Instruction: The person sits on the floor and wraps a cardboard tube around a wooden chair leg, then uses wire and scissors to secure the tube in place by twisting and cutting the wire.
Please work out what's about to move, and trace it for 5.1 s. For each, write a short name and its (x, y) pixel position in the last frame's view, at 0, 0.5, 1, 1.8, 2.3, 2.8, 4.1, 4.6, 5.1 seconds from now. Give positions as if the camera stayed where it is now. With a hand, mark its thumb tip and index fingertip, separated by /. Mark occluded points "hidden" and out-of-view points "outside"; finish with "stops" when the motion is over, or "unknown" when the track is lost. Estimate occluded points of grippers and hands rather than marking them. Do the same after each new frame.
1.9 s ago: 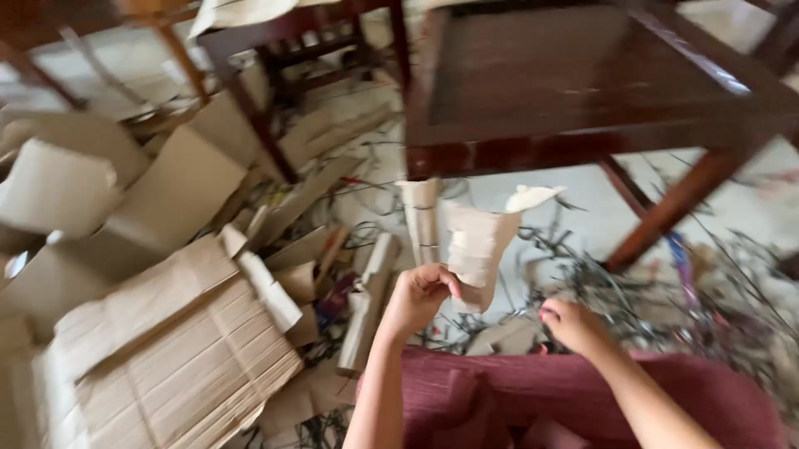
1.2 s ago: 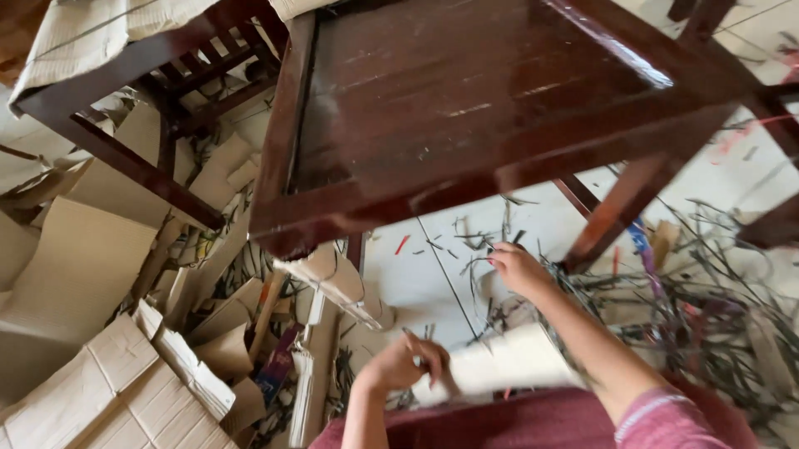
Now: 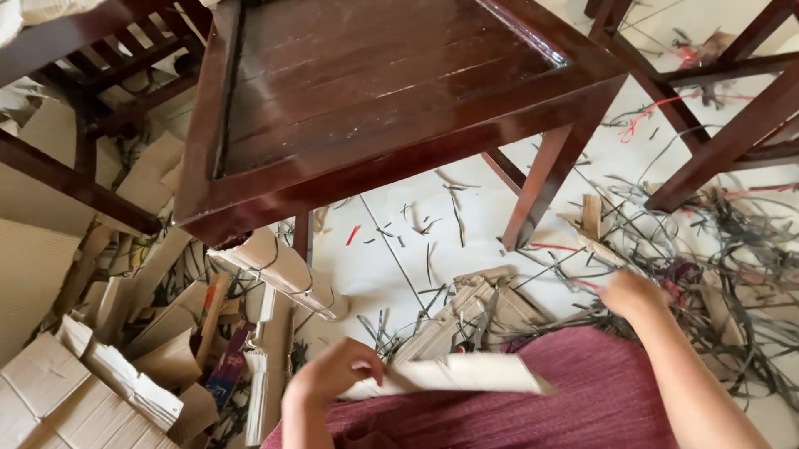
dark wooden chair: (381, 106) (392, 104) (336, 107) (315, 121) (312, 98) (311, 94) (301, 108) stops
narrow torn cardboard strip: (449, 374) (363, 265) (323, 251) (389, 255) (403, 251) (412, 256) (469, 255) (477, 236) (478, 242)
left hand: (377, 375)/(386, 383) (326, 313)/(322, 310) (303, 301)/(269, 284) (338, 310)/(347, 289) (344, 306)/(356, 290) (356, 298)/(364, 286) (385, 285)/(388, 277) (418, 266)/(419, 261) (420, 263)/(420, 259)
right hand: (598, 286)/(615, 288) (545, 219)/(538, 213) (510, 242)/(500, 238) (472, 277)/(489, 286) (466, 265)/(484, 269) (464, 256)/(479, 263) (441, 347)/(414, 323) (495, 278)/(498, 272) (518, 277)/(526, 277)

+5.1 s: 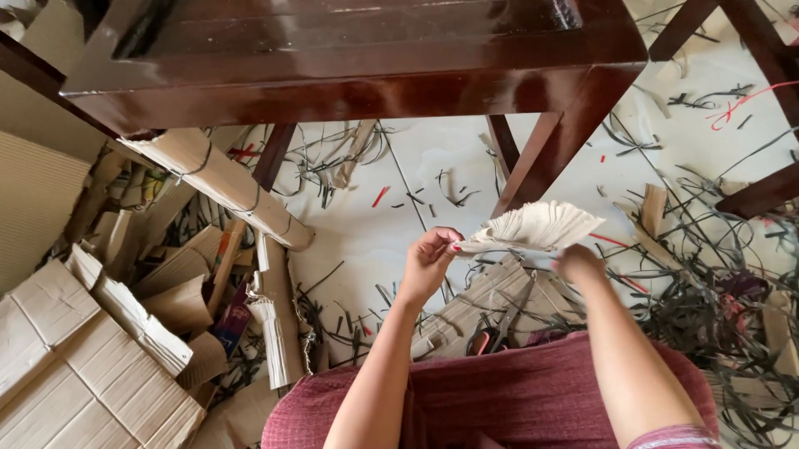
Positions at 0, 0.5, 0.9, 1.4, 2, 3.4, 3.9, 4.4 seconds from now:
narrow torn cardboard strip: (534, 228) (541, 229) (542, 232) (528, 182) (515, 202) (514, 191) (536, 209) (414, 254)
left hand: (462, 243)/(463, 238) (465, 245)/(466, 240) (463, 248)/(467, 244) (495, 219)/(499, 215) (504, 237)/(484, 199) (497, 180)/(495, 180) (524, 198)/(519, 195) (355, 286)/(352, 289)
right hand: (556, 263)/(564, 264) (540, 272)/(548, 277) (592, 278)/(601, 294) (502, 241)/(521, 217) (513, 224)/(533, 219) (517, 245)/(523, 242) (535, 236)/(538, 233) (481, 283)/(486, 270)

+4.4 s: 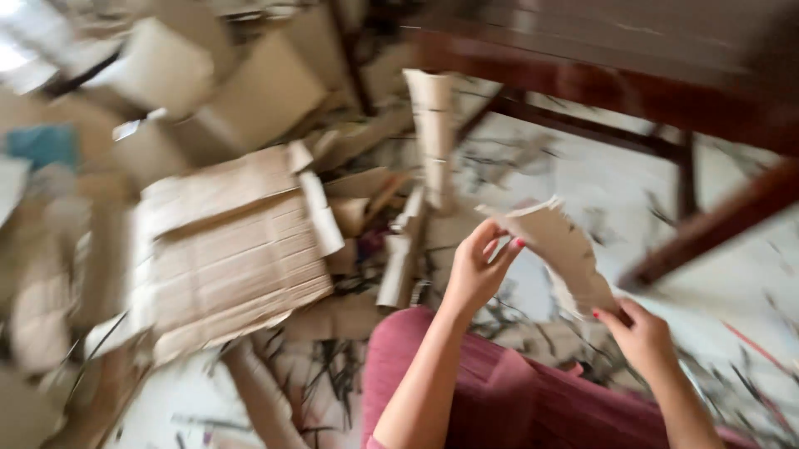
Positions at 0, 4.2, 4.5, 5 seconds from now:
wide curled cardboard tube: hidden (522, 192) (599, 237) (741, 266)
left hand: (519, 242)/(514, 244) (368, 350)/(347, 326) (405, 322)/(404, 297) (562, 300)/(577, 291)
right hand: (598, 316)/(607, 309) (549, 200)/(556, 188) (653, 247)/(652, 241) (776, 299)/(783, 282)

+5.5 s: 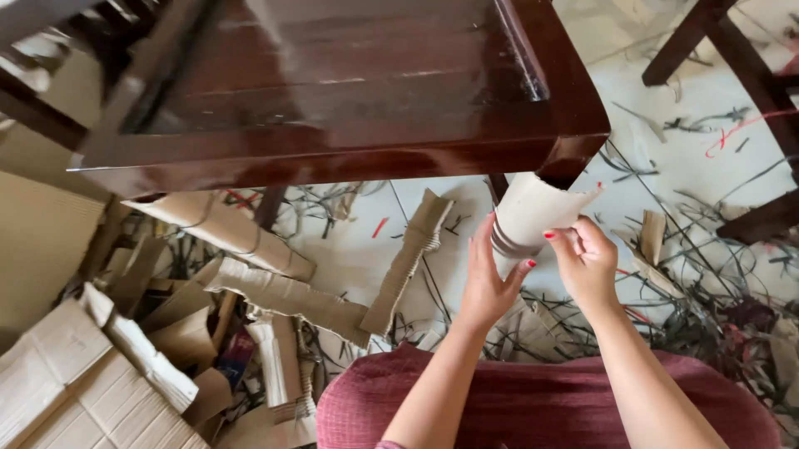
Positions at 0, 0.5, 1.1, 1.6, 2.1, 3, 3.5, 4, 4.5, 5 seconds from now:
wide curled cardboard tube: (534, 218) (519, 209) (512, 220) stops
long black tying strip: hidden hidden (514, 316) (515, 313) (472, 355) (473, 294) (477, 313) (475, 318) (458, 299) (485, 302)
scissors with red and black handles: hidden hidden hidden hidden hidden (480, 318) (482, 318) (496, 324) (512, 332) (533, 342)
left hand: (532, 259)/(490, 214) (525, 255)/(463, 199) (510, 311)/(513, 291) (448, 311)/(449, 329) (463, 372)/(458, 373) (480, 304)/(459, 314) (480, 305)/(484, 312) (464, 305)/(442, 278) (441, 283)/(454, 273) (461, 305)/(482, 276)
right hand: (551, 231)/(558, 230) (518, 270)/(525, 272) (522, 320)/(517, 334) (578, 318)/(580, 322) (495, 329)/(524, 324) (489, 306)/(490, 301) (501, 342)/(504, 316) (554, 346)/(549, 344) (541, 349)/(532, 337) (503, 295)/(495, 291)

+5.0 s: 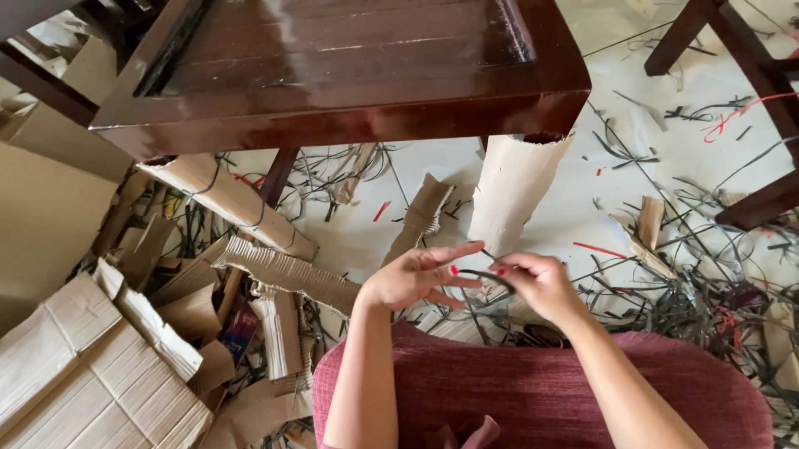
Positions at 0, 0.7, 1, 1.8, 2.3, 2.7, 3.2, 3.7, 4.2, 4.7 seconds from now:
long black tying strip: (484, 274) (550, 231) (581, 156) (551, 221) (680, 168) (742, 151) (612, 131) (625, 162) (628, 193) (621, 198)
left hand: (460, 273)/(481, 246) (462, 261)/(471, 271) (462, 224)/(462, 199) (478, 214)/(494, 214) (414, 196)/(413, 179) (406, 194)/(405, 176) (384, 187)/(389, 214) (389, 185)/(405, 190) (409, 184)/(423, 178) (407, 186)/(423, 177)
right hand: (502, 270)/(494, 266) (649, 190)/(650, 172) (597, 167)/(592, 177) (647, 236)/(629, 223) (771, 184)/(766, 178) (777, 166)/(772, 155) (629, 131)/(619, 120) (630, 111)/(620, 107) (590, 157)/(589, 161) (595, 158)/(612, 146)

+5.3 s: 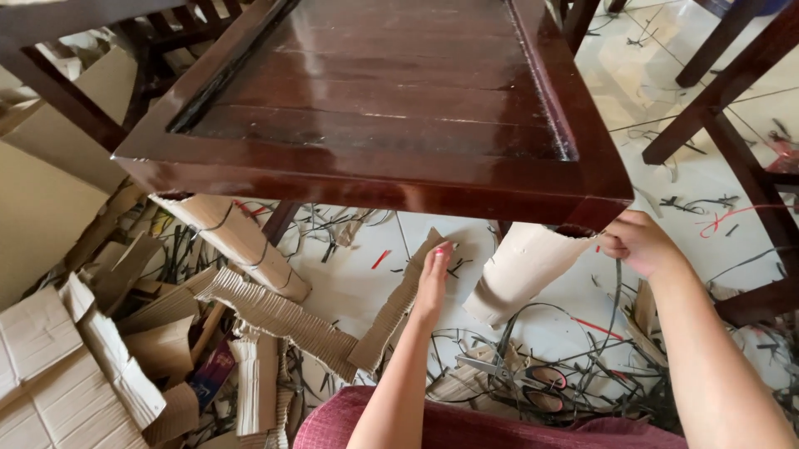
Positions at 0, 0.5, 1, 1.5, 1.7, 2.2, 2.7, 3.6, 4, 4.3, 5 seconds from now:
long black tying strip: (618, 281) (661, 212) (630, 279) (622, 308) (623, 304) (618, 301) (613, 298) (570, 304) (580, 286) (571, 288) (562, 280)
left hand: (439, 251)/(450, 242) (417, 249)/(432, 239) (415, 247)/(430, 236) (431, 242)/(438, 232) (456, 256)/(447, 234) (455, 229)/(461, 210) (437, 245)/(433, 232) (559, 301)/(587, 291) (555, 291)/(576, 293) (556, 292)/(572, 293) (564, 307)/(576, 312)
right hand: (605, 233)/(626, 230) (660, 234)/(660, 238) (614, 232)/(606, 239) (578, 247)/(586, 250) (564, 248)/(571, 253) (562, 233)/(567, 241) (578, 256)/(579, 268) (580, 308)/(574, 297) (590, 301)/(590, 286) (596, 289)/(584, 285) (573, 296)/(576, 275)

